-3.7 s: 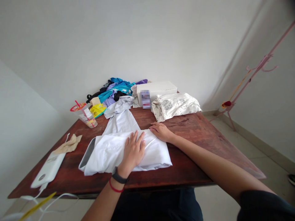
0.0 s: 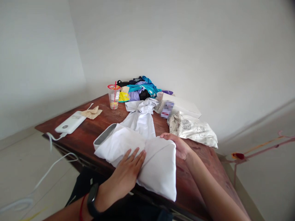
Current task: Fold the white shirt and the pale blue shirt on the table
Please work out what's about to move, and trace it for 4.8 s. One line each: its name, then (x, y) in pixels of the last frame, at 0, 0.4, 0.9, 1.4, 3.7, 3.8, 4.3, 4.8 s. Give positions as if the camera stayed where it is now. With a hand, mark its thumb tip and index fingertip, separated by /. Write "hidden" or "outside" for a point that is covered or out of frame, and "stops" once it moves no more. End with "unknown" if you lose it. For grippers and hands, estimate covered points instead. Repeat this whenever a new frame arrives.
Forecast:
white shirt with grey collar: (137, 157) (124, 153) (120, 148) (119, 149) (167, 133) (166, 134) (162, 135) (163, 137)
left hand: (130, 169)/(147, 155) (129, 176)/(135, 162) (129, 190)/(131, 178) (122, 202)/(141, 182) (162, 120)/(163, 124) (160, 121)/(162, 127) (158, 123)/(158, 125) (161, 127)/(162, 123)
right hand: (163, 138)/(161, 138) (139, 134)/(138, 131) (124, 124)/(128, 128) (122, 126)/(124, 125) (188, 124)/(179, 124) (187, 126)/(179, 127) (180, 132)/(176, 131) (179, 132)/(174, 131)

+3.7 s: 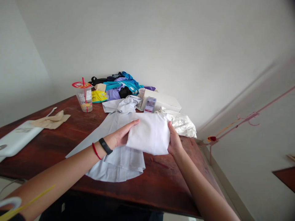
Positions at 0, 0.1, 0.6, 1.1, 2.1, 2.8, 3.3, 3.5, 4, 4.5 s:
white shirt with grey collar: (148, 134) (148, 135) (144, 137) (144, 139) (144, 144) (145, 149) (144, 150) stops
left hand: (141, 120)/(143, 124) (139, 121)/(143, 127) (137, 125)/(139, 126) (140, 130)/(143, 124) (141, 125)/(139, 125) (143, 130)/(140, 132) (136, 129)/(135, 121) (145, 138)/(149, 127) (143, 145)/(145, 133) (144, 145)/(144, 130)
right hand: (168, 121)/(160, 122) (167, 123)/(161, 125) (161, 131)/(158, 129) (160, 131)/(156, 130) (159, 131)/(157, 129) (158, 131)/(157, 134) (156, 134)/(156, 127) (146, 143)/(145, 131) (138, 152)/(138, 135) (138, 151)/(140, 134)

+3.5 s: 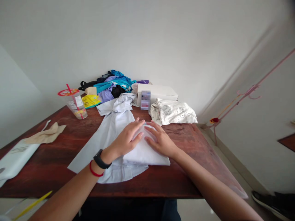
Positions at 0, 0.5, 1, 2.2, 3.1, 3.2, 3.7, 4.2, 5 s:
left hand: (143, 133)/(146, 121) (144, 141)/(144, 128) (145, 140)/(143, 125) (142, 138)/(140, 128) stops
right hand: (146, 138)/(143, 127) (139, 149)/(138, 132) (140, 148)/(140, 130) (144, 138)/(148, 127) stops

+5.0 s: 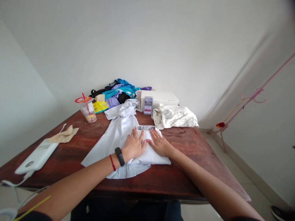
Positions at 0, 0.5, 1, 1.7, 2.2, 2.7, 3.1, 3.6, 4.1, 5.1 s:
right hand: (147, 140)/(150, 131) (146, 139)/(150, 131) (147, 140)/(150, 131) (161, 161)/(150, 133) (161, 154)/(151, 133) (162, 126)/(162, 127) (159, 131)/(160, 129) (159, 131)/(157, 128) (159, 129)/(158, 126) (155, 136)/(151, 135)

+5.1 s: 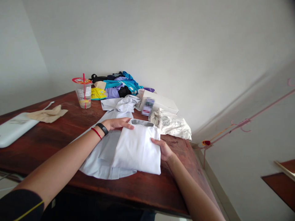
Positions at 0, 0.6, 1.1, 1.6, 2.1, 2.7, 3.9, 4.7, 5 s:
white shirt with grey collar: (138, 148) (139, 145) (141, 143) (154, 132) (183, 111) (172, 119) stops
left hand: (135, 129)/(137, 127) (135, 117)/(136, 127) (134, 117)/(135, 128) (134, 117)/(134, 125) (134, 118)/(135, 126) (135, 120)/(136, 126) (138, 124)/(136, 126) (139, 125)/(136, 127) (139, 126)/(136, 128)
right hand: (151, 140)/(145, 137) (152, 138)/(147, 136) (154, 137)/(149, 134) (166, 129)/(163, 126) (188, 116)/(188, 112) (170, 127)/(167, 130) (151, 138)/(151, 141) stops

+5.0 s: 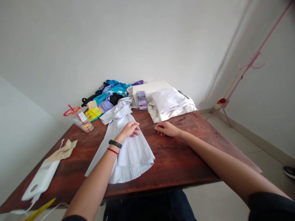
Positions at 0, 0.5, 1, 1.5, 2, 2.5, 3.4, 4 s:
pale blue shirt: (125, 146) (125, 146) (126, 144) (124, 146) (119, 154) (138, 157) (142, 160) (145, 163)
left hand: (140, 124)/(139, 126) (140, 125)/(140, 127) (121, 123)/(118, 118) (123, 117)/(124, 118) (107, 114)/(109, 114) (141, 188)/(164, 192) (146, 132)/(149, 130) (147, 131)/(152, 132)
right hand: (155, 130)/(156, 132) (154, 129)/(156, 132) (154, 130)/(156, 132) (154, 130)/(156, 132) (154, 129)/(156, 132) (150, 128)/(147, 130) (154, 130)/(154, 132) (151, 131)/(151, 132)

